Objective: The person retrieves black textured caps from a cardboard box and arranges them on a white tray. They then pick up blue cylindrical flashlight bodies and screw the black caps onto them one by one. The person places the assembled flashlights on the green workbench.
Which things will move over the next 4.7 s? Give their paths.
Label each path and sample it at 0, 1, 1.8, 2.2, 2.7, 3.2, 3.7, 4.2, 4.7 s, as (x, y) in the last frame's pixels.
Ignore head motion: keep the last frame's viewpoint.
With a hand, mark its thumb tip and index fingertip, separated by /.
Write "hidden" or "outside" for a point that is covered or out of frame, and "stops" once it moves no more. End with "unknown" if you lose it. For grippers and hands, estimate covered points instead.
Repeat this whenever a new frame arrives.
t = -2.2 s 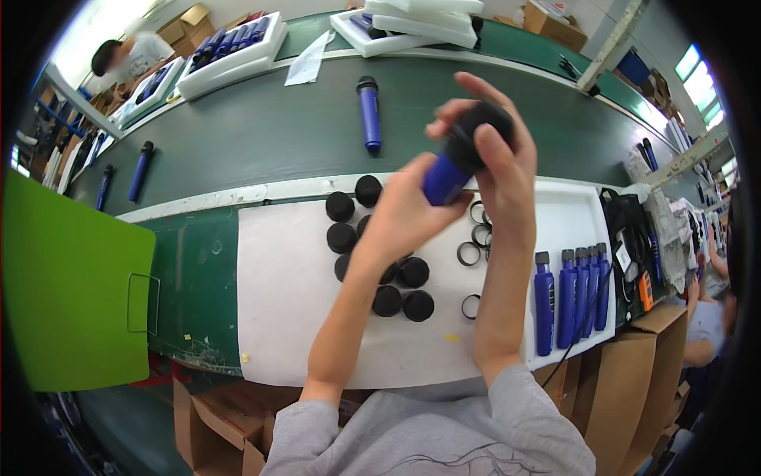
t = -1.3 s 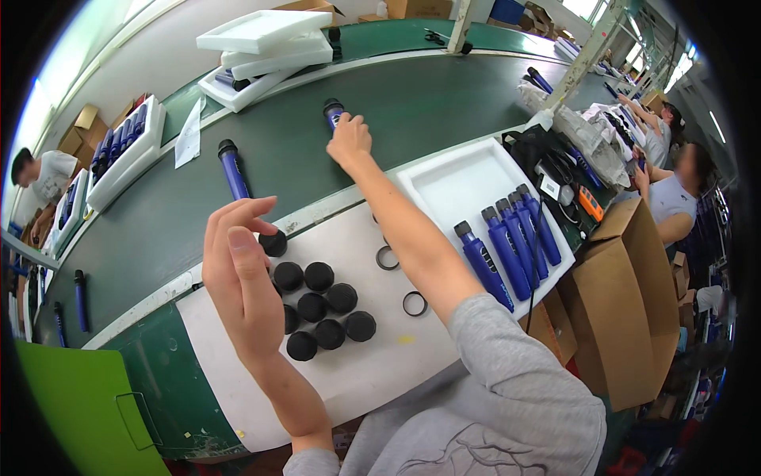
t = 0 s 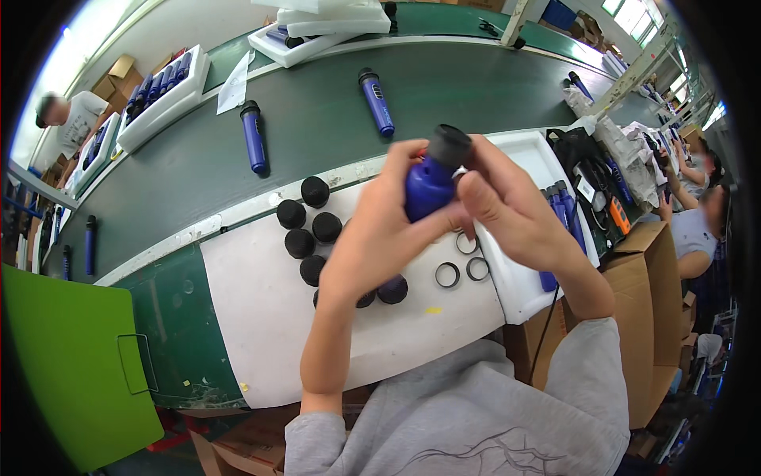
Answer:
blue microphone body: (428, 190) (288, 196) (322, 189) (369, 187) (360, 207) (291, 177) (309, 186) (334, 209) (327, 216)
black plastic ring: (432, 234) (436, 253) (439, 165) (425, 145) (409, 162) (302, 161) (341, 144) (382, 157) (388, 157)
black mesh cap: (359, 231) (359, 231) (359, 231) (359, 231) (359, 231) (359, 231) (385, 165) (414, 92) (407, 132)
left hand: (466, 209)/(430, 154) (402, 155)/(376, 139) (410, 164)/(384, 147) (443, 191)/(407, 154) (430, 186)/(391, 152) (352, 160)/(307, 149) (384, 155)/(339, 148) (409, 172)/(369, 158) (415, 170)/(376, 152)
right hand: (463, 171)/(447, 159) (445, 258)/(430, 240) (448, 193)/(431, 161) (441, 174)/(415, 119) (416, 183)/(408, 136) (391, 219)/(372, 191) (376, 171)/(359, 153) (450, 78)/(416, 70) (424, 139)/(396, 105)

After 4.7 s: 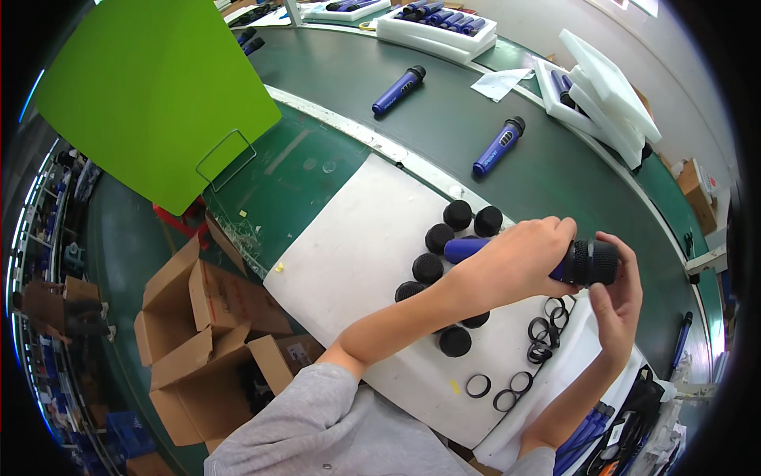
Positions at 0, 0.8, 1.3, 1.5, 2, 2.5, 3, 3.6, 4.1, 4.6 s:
blue microphone body: (505, 255) (510, 251) (515, 257) (512, 257) (511, 264) (515, 268) (507, 259) (513, 262) (507, 258) (506, 257)
black plastic ring: (565, 262) (559, 252) (564, 259) (562, 259) (568, 267) (573, 276) (565, 267) stops
black mesh cap: (594, 263) (596, 253) (598, 259) (599, 261) (601, 269) (601, 278) (594, 270) (605, 272) (597, 268) (595, 266)
left hand: (566, 290)/(559, 248) (569, 282)/(562, 240) (572, 286)/(567, 242) (570, 287)/(566, 243) (570, 292)/(570, 252) (572, 300)/(569, 260) (566, 292)/(565, 252) stops
right hand: (597, 280)/(603, 235) (592, 265)/(595, 238) (590, 268)/(593, 247) (596, 278)/(603, 240) (605, 281)/(614, 253) (601, 283)/(612, 256) (599, 263)/(601, 265) (599, 291)/(611, 251) (590, 283)/(598, 253) (598, 275)/(601, 251)

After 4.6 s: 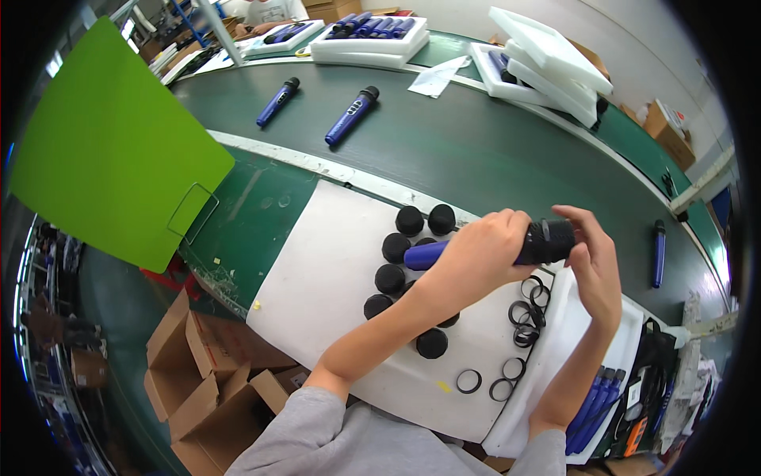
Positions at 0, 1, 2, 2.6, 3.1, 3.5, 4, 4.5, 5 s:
black plastic ring: (523, 244) (513, 234) (512, 243) (506, 237) (516, 240) stops
black mesh cap: (553, 239) (542, 230) (542, 240) (536, 235) (545, 237) (549, 243) (547, 238) (540, 238) (546, 237)
left hand: (531, 266)/(519, 231) (522, 261)/(509, 225) (518, 268)/(508, 233) (516, 262)/(506, 231) (522, 268)/(511, 233) (522, 275)/(512, 240) (524, 269)/(514, 232) stops
right hand: (558, 247)/(560, 221) (547, 245)/(557, 217) (538, 259)/(550, 227) (533, 246)/(544, 228) (541, 260)/(548, 215) (546, 268)/(551, 219) (544, 251)/(546, 224) (540, 224)/(550, 247) (546, 233)/(544, 229)

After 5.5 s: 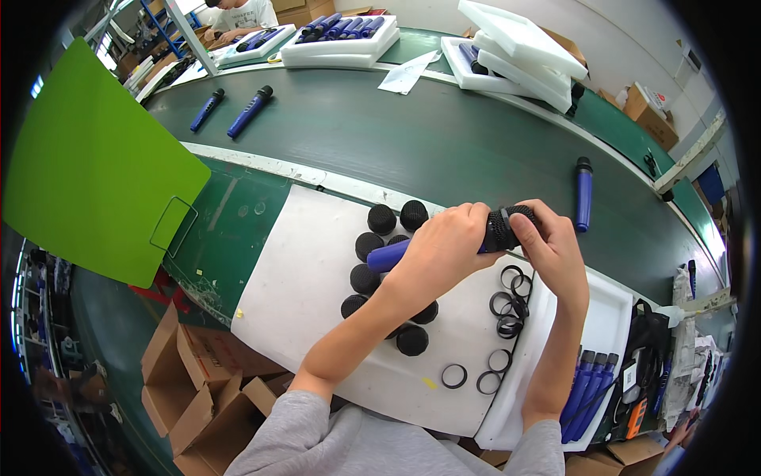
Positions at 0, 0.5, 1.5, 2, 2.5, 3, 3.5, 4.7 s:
blue microphone body: (426, 249) (426, 251) (426, 245) (426, 245) (427, 247) (430, 250) (437, 248) (442, 245)
right hand: (510, 214)/(512, 223) (512, 206)/(523, 234) (505, 235)/(506, 197) (512, 231)/(507, 211) (504, 244)/(506, 203) (519, 231)/(515, 215) (517, 236)/(516, 206) (508, 262)/(513, 205)

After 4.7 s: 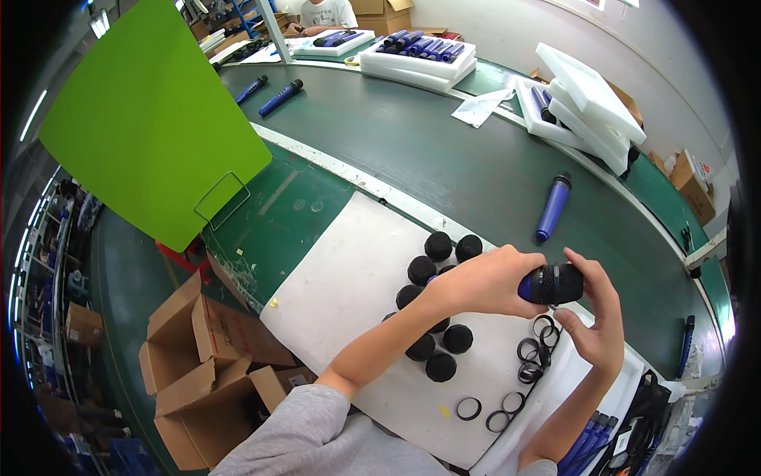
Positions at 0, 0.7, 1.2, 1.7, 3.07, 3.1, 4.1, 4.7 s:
blue microphone body: (493, 283) (486, 286) (475, 280) stops
left hand: (537, 314)/(531, 282) (536, 313)/(530, 281) (533, 301)/(529, 270) (535, 302)/(526, 274) (534, 299)/(526, 271) (534, 300)/(528, 272) (530, 299)/(525, 274) (530, 293)/(525, 270)
right hand: (551, 312)/(566, 261) (552, 312)/(566, 267) (555, 297)/(566, 260) (558, 292)/(564, 265) (558, 293)/(565, 263) (559, 296)/(566, 263) (560, 281)/(563, 275) (563, 282)/(563, 268)

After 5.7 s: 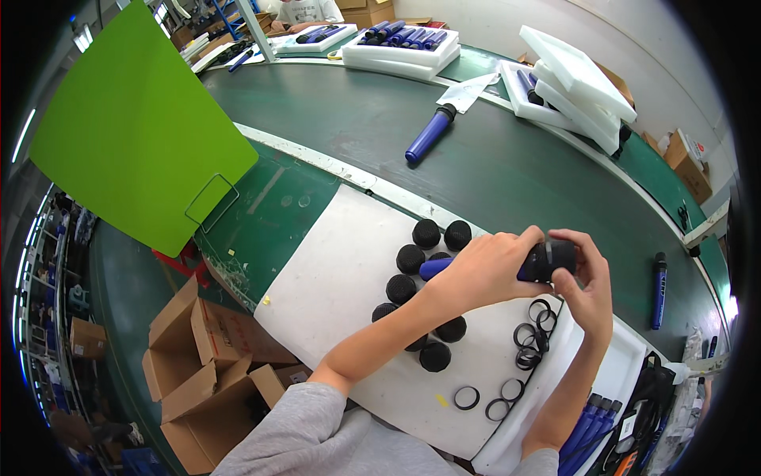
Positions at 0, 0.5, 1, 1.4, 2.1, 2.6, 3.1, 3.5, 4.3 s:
black plastic ring: (531, 263) (532, 257) (525, 258) (514, 256) (514, 259) (518, 259) stops
left hand: (543, 287)/(526, 254) (535, 280)/(520, 250) (534, 282)/(523, 249) (525, 281)/(513, 255) (522, 281)/(517, 253) (528, 280)/(519, 255) stops
right hand: (555, 264)/(556, 244) (562, 246)/(554, 247) (556, 261)/(561, 242) (539, 273)/(550, 255) (543, 274)/(551, 257) (546, 270)/(552, 254) (549, 265)/(550, 251) (552, 275)/(556, 247) (550, 249)/(550, 267)

